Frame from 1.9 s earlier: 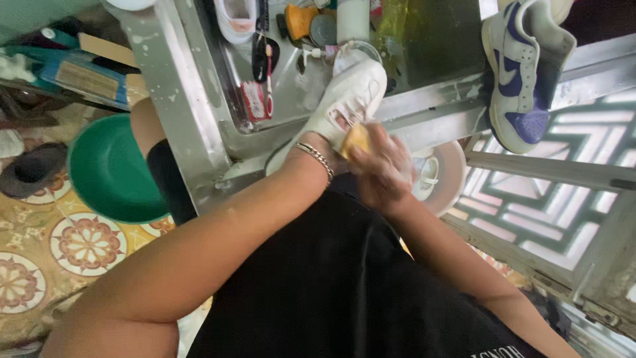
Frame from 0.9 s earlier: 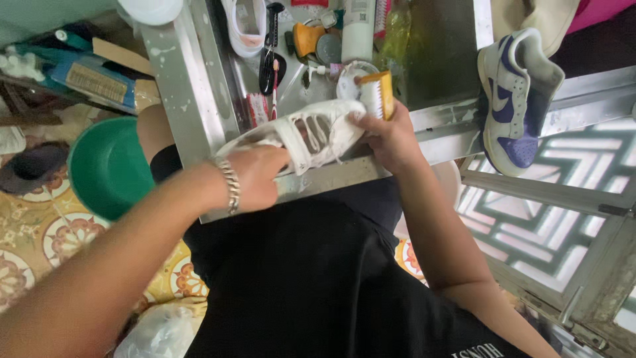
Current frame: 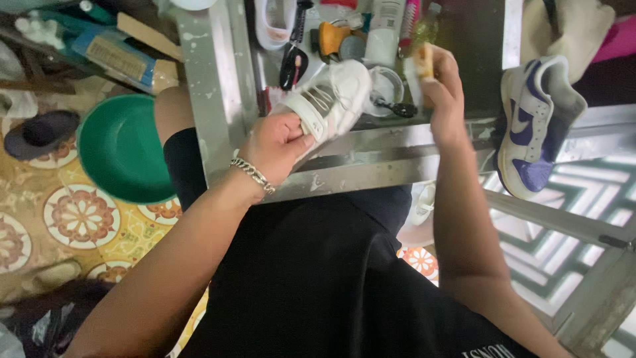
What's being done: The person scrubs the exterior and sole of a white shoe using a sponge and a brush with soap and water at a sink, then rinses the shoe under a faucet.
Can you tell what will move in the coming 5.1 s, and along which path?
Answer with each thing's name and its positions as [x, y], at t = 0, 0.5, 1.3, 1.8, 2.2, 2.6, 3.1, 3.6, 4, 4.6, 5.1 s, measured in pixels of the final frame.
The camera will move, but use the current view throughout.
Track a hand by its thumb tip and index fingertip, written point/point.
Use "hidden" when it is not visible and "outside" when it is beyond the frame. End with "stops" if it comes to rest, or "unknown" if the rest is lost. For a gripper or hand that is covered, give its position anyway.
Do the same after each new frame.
white strap shoe with laces: [320, 111] [363, 98] [361, 86] [371, 89] [390, 82] [391, 92] [405, 94] [401, 98] [410, 110] [324, 153] [317, 153]
yellow scrub brush: [421, 68] [365, 128] [319, 182] [395, 98] [353, 146] [381, 134] [354, 166] [391, 130] [355, 180] [419, 150] [326, 160]
left hand: [316, 139]/[322, 124] [331, 82]/[370, 92] [275, 71]/[360, 94] [312, 83]/[377, 99] [324, 89]/[401, 110] [315, 107]/[378, 119] [336, 108]/[393, 118] [325, 104]/[391, 119] [334, 114]/[399, 132] [339, 173]/[332, 138] [329, 163]/[331, 148]
right hand: [425, 86]/[416, 62] [395, 104]/[392, 123] [316, 165]/[331, 166] [421, 70]/[421, 94] [374, 119]/[384, 142] [414, 108]/[413, 130] [371, 132]/[380, 154] [419, 103]/[418, 126] [376, 153]/[380, 167] [440, 123]/[437, 138] [338, 131]/[349, 143]

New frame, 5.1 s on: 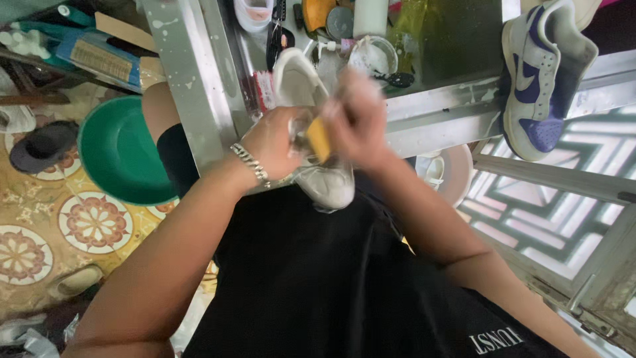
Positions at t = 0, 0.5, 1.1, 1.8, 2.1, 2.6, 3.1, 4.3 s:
white strap shoe with laces: [310, 134] [309, 130] [317, 140] [329, 173] [325, 170] [316, 158] [316, 159] [329, 159]
yellow scrub brush: [318, 139] [312, 165] [371, 83] [311, 145] [306, 144] [338, 86] [321, 165] [344, 140]
left hand: [324, 143]/[325, 127] [321, 148]/[320, 126] [326, 166]/[314, 124] [333, 163]/[319, 143] [322, 166]/[308, 147] [300, 169]/[295, 146] [333, 174]/[317, 143] [320, 169]/[322, 137]
right hand: [327, 107]/[341, 119] [308, 132]/[328, 143] [392, 45]/[393, 77] [316, 105]/[336, 129] [309, 103]/[326, 124] [348, 52]/[360, 74] [323, 130]/[343, 146] [350, 112]/[363, 121]

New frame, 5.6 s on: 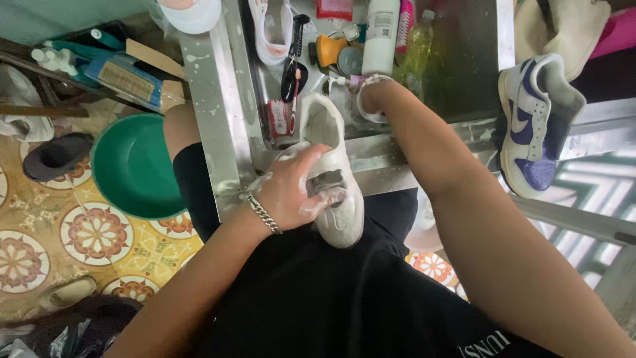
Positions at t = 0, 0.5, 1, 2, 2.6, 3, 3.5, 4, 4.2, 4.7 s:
white strap shoe with laces: [331, 169] [316, 140] [347, 114] [305, 124] [304, 123] [293, 145] [295, 137] [307, 161] [308, 161] [304, 156]
yellow scrub brush: hidden [397, 77] [395, 125] [326, 184] [323, 190] [372, 129] [306, 198] [352, 102] [323, 147] [325, 138]
left hand: [341, 195]/[329, 151] [331, 160]/[303, 154] [328, 167]/[351, 128] [345, 159]/[339, 155] [350, 162]/[347, 156] [297, 170]/[287, 155] [280, 160]/[284, 150] [273, 154]/[274, 157] [291, 148]/[296, 146] [335, 209]/[292, 146]
right hand: [368, 99]/[362, 89] [396, 104]/[400, 58] [365, 145]/[380, 116] [325, 165]/[331, 165] [328, 155]/[336, 171] [387, 104]/[382, 124] [300, 173]/[313, 178] [365, 73]/[368, 87] [326, 116]/[337, 124] [330, 109]/[341, 122]

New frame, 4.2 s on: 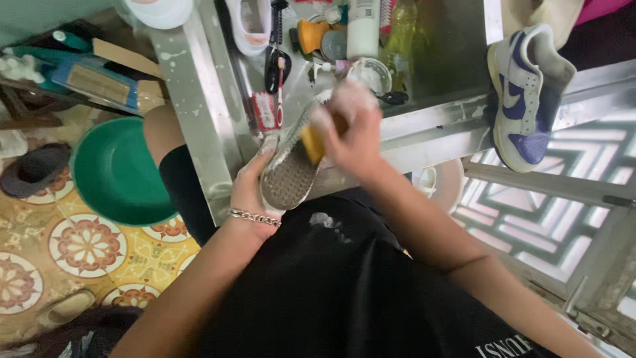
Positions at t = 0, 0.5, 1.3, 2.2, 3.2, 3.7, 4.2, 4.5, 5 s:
white strap shoe with laces: [298, 157] [294, 153] [309, 160] [321, 142] [303, 150] [297, 161] [299, 153] [300, 147] [303, 89]
yellow scrub brush: [313, 142] [314, 133] [308, 156] [351, 114] [324, 84] [308, 128] [316, 127] [363, 51] outside
left hand: [280, 145]/[285, 142] [331, 205]/[281, 144] [327, 177]/[293, 151] [323, 187]/[294, 148] [298, 188]/[264, 160] [297, 203]/[264, 172] [303, 191]/[270, 162] [299, 193]/[264, 158] [304, 128]/[274, 77]
right hand: [313, 109]/[325, 117] [317, 102]/[329, 114] [319, 116]/[334, 137] [367, 87]/[375, 106] [333, 68]/[337, 80] [318, 103]/[326, 114] [328, 104]/[333, 115] [367, 32]/[380, 46] outside

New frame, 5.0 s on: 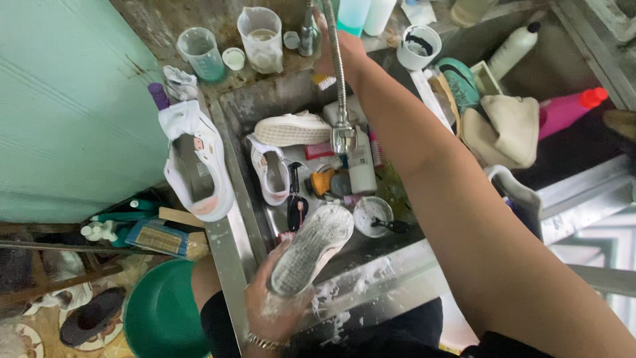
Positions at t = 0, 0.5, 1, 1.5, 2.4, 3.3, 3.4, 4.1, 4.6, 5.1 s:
white strap shoe with laces: [310, 249] [343, 173] [357, 148] [323, 221] [332, 269] [326, 297] [324, 302] [324, 300] [310, 275] [291, 286]
yellow scrub brush: [323, 79] [320, 75] [315, 62] [397, 128] [353, 261] [334, 265] [333, 277] [365, 236] [369, 167] [369, 167]
black long-handled brush: [391, 225] [391, 225] [391, 225] [391, 225] [391, 225] [391, 225] [391, 225] [391, 225] [391, 225] [383, 212]
left hand: [314, 281]/[288, 243] [345, 198]/[326, 170] [366, 165]/[342, 155] [321, 256]/[305, 216] [339, 300]/[317, 273] [327, 337]/[302, 307] [324, 340]/[300, 313] [321, 348]/[297, 319] [316, 329]/[330, 325] [288, 352]/[293, 325]
right hand: [324, 63]/[316, 18] [343, 68]/[350, 66] [353, 43]/[357, 48] [406, 114]/[395, 119] [347, 287]/[343, 271] [340, 277]/[346, 266] [337, 291]/[335, 272] [350, 253]/[354, 241] [371, 212]/[380, 188] [407, 222]/[403, 214]

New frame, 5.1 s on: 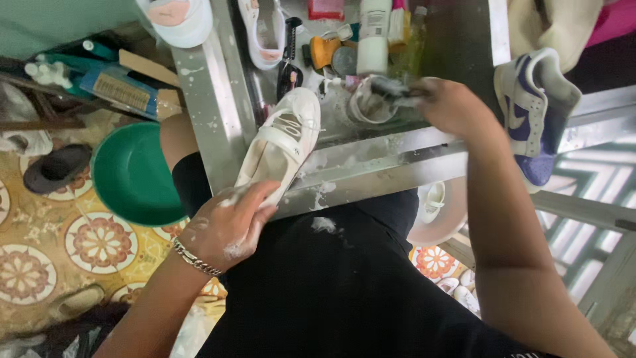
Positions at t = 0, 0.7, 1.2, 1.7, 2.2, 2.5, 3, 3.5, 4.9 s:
white strap shoe with laces: [281, 147] [315, 96] [320, 78] [336, 55] [334, 48] [322, 33] [335, 41] [318, 25] [319, 25]
black long-handled brush: [396, 92] [361, 81] [321, 40] [272, 74] [276, 56] [290, 74] [281, 54] [241, 71] [291, 89]
left hand: [270, 211]/[278, 186] [328, 164]/[341, 164] [282, 64]/[340, 71] [305, 39]/[333, 48] [315, 17]/[335, 34] [309, 40]/[313, 25] [310, 23]/[329, 33] [290, 9]/[315, 15] [304, 10]/[305, 57]
right hand: [421, 106]/[417, 99] [343, 125]/[349, 118] [354, 100]/[355, 107] [369, 132]/[366, 123] [355, 112]/[349, 97] [357, 99]/[353, 91] [340, 95]/[345, 82] [354, 129]/[347, 124] [357, 113]/[351, 113]

